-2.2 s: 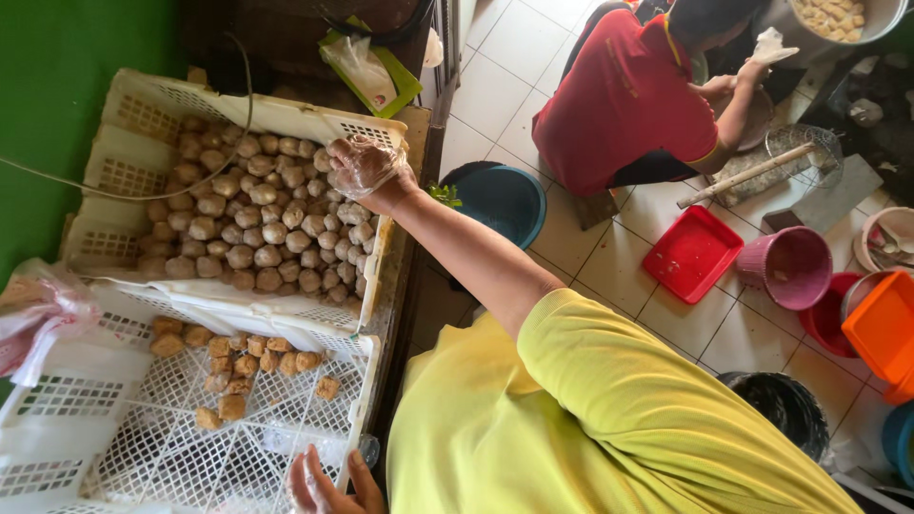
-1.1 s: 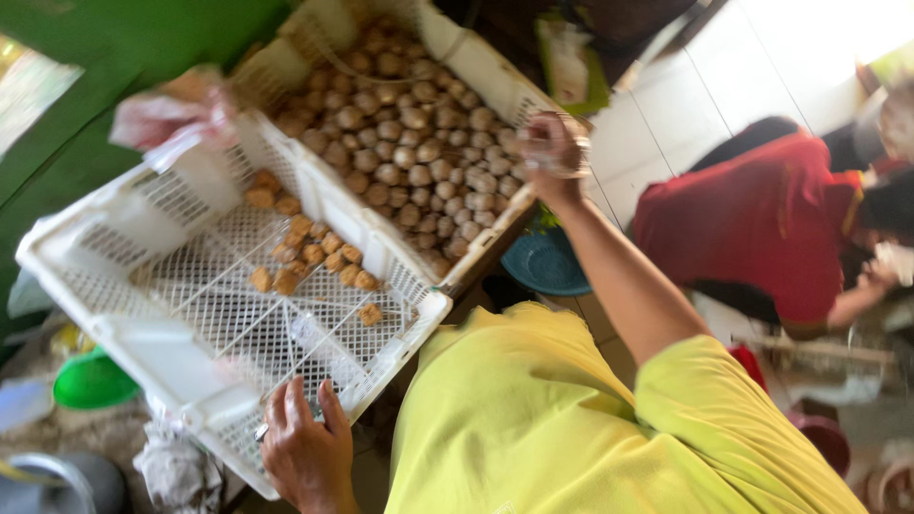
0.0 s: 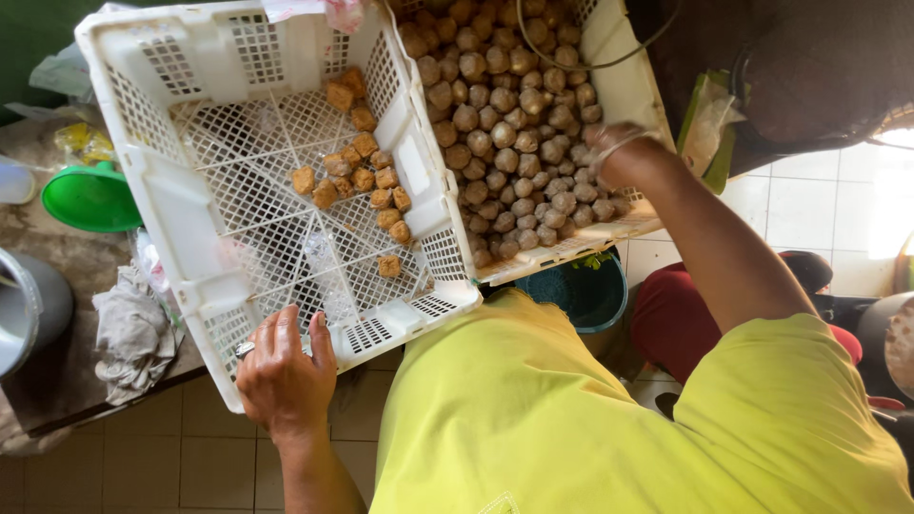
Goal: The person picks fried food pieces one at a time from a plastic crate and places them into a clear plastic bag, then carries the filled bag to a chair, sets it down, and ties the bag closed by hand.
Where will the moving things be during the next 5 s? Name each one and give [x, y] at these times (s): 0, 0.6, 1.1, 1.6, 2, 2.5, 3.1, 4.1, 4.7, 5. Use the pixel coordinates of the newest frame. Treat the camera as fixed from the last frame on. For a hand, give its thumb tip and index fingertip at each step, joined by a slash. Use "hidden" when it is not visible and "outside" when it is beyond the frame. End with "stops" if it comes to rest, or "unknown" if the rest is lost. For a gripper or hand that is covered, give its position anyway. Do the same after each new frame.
round brown meatball: hidden [581, 157] [586, 201] hidden hidden hidden hidden hidden hidden hidden
left hand: [316, 317]/[291, 309] [317, 343]/[294, 337] [322, 338]/[297, 332] [313, 336]/[288, 329] [305, 340]/[279, 335] [271, 420]/[243, 407] outside/[253, 487] [391, 508]/[360, 475] outside/[328, 480] outside/[328, 477]
right hand: [599, 170]/[595, 149] [579, 173]/[582, 151] [582, 210]/[578, 193] [570, 209]/[566, 188] [574, 207]/[569, 192] [521, 259]/[529, 239] outside/[515, 511] outside outside/[518, 494] outside/[505, 513]

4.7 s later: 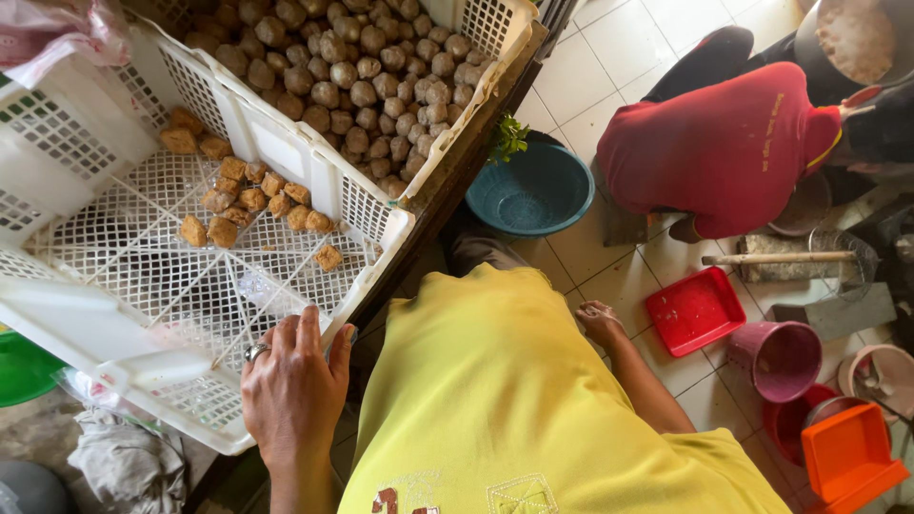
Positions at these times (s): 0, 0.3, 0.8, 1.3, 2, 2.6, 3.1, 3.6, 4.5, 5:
left hand: [348, 327]/[306, 313] [343, 320]/[301, 307] [348, 317]/[308, 303] [344, 331]/[302, 317] [339, 316]/[299, 302] [303, 286]/[266, 275] [261, 230]/[223, 230] [242, 106]/[207, 120] [239, 70]/[212, 82] [245, 100]/[219, 116]
right hand: [575, 323]/[563, 304] [570, 341]/[565, 330] [565, 333]/[563, 326] [590, 346]/[577, 338] [577, 338]/[576, 330] [579, 321]/[574, 301] [562, 205]/[560, 190] outside outside outside

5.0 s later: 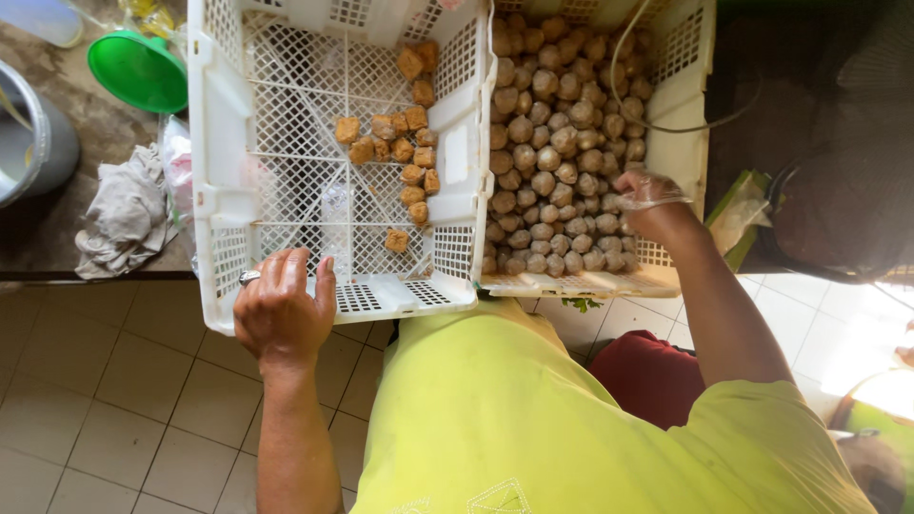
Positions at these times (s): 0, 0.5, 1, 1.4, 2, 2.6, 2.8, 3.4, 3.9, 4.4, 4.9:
round brown meatball: hidden hidden hidden hidden hidden hidden hidden [582, 156] [608, 169] hidden hidden
left hand: [326, 261]/[302, 252] [330, 272]/[306, 265] [337, 259]/[316, 251] [352, 248]/[330, 242] [340, 261]/[318, 255] [332, 257]/[310, 254] [332, 258]/[312, 254] [323, 269]/[301, 262] [324, 268]/[302, 264] [334, 266]/[312, 260] [343, 262]/[320, 256]
right hand: [620, 200]/[618, 186] [588, 189]/[589, 162] [580, 167]/[590, 146] [580, 128]/[583, 97] [551, 111]/[555, 100] [634, 181]/[627, 152] [601, 200]/[600, 169] [568, 169]/[581, 145] [606, 179]/[607, 153] [603, 190]/[604, 173] [568, 137]/[576, 110]

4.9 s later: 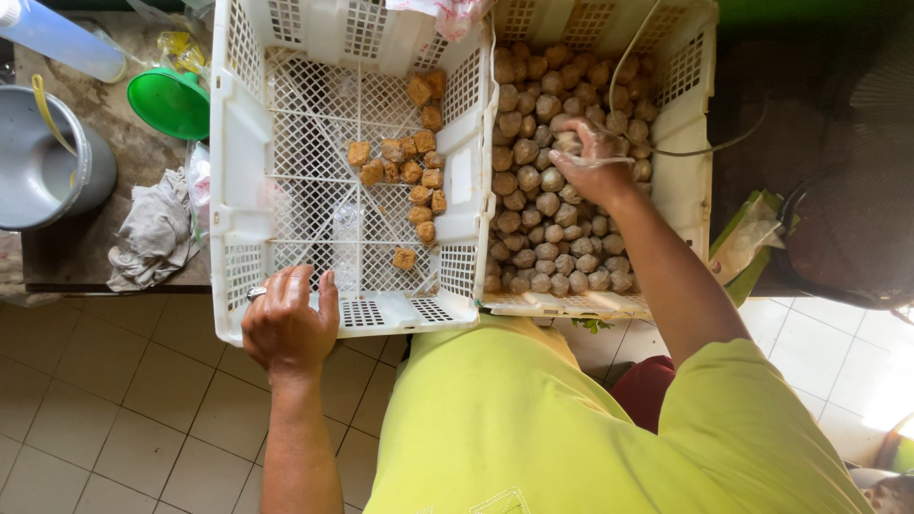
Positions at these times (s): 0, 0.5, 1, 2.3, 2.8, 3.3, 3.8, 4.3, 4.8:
round brown meatball: hidden hidden hidden [595, 201] [633, 107] hidden hidden hidden hidden
right hand: [557, 155]/[565, 128] [574, 208]/[578, 178] [564, 213]/[574, 188] [600, 206]/[595, 201] [621, 113]/[642, 86] [563, 223]/[550, 199] [602, 195]/[601, 174] [594, 205]/[596, 193] [556, 238]/[558, 230]

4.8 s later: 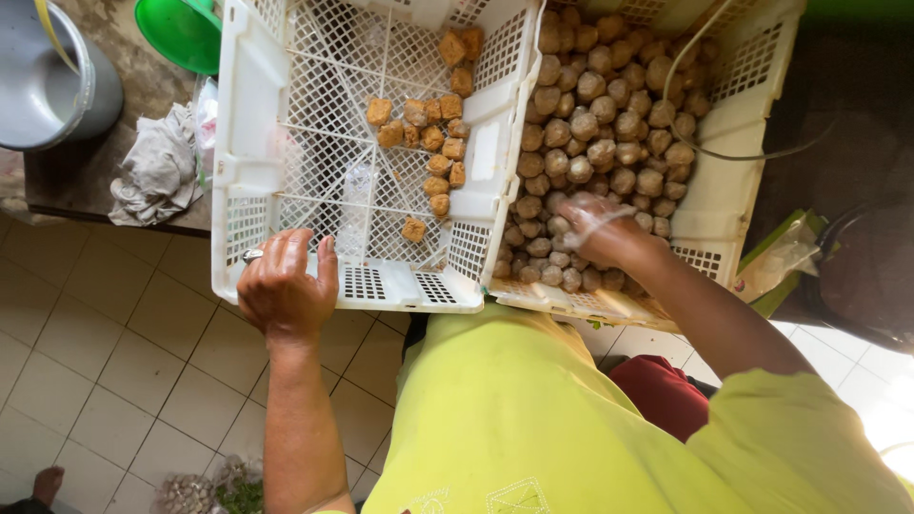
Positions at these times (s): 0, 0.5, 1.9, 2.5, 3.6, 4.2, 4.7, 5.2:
left hand: [325, 239]/[306, 233] [323, 238]/[303, 232] [237, 352]/[239, 313] [202, 342]/[207, 309] [302, 341]/[307, 324] [172, 326]/[158, 303] [94, 300]/[82, 285] [158, 266]/[132, 252]
right hand: [563, 235]/[566, 225] [542, 218]/[550, 204] [439, 297]/[463, 288] [422, 286]/[434, 283] [497, 331]/[517, 313] [488, 315]/[492, 307] [475, 285]/[483, 284] [311, 164]/[327, 112]

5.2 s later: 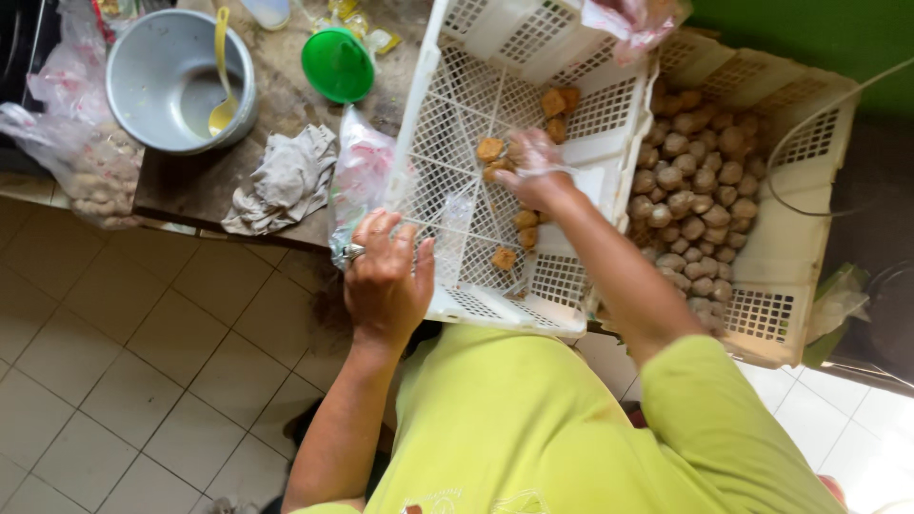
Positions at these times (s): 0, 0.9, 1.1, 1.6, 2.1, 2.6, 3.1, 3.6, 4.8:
fried tofu cube: [503, 258] [503, 258] [503, 258] [503, 258] [503, 258] [503, 258] [470, 270] hidden hidden
left hand: [429, 244]/[412, 229] [444, 245]/[427, 238] [433, 250]/[415, 241] [407, 268]/[391, 264] [382, 277]/[368, 270] [368, 280]/[354, 270] [367, 277]/[353, 270] [373, 273]/[359, 266] [412, 261]/[401, 253]
right hand: [495, 175]/[513, 132] [525, 107]/[556, 90] [513, 113]/[536, 105] [492, 162]/[516, 143] [483, 190]/[513, 178] [479, 208]/[503, 196] [464, 270]/[465, 264] [503, 270]/[512, 245] [583, 285]/[594, 278]

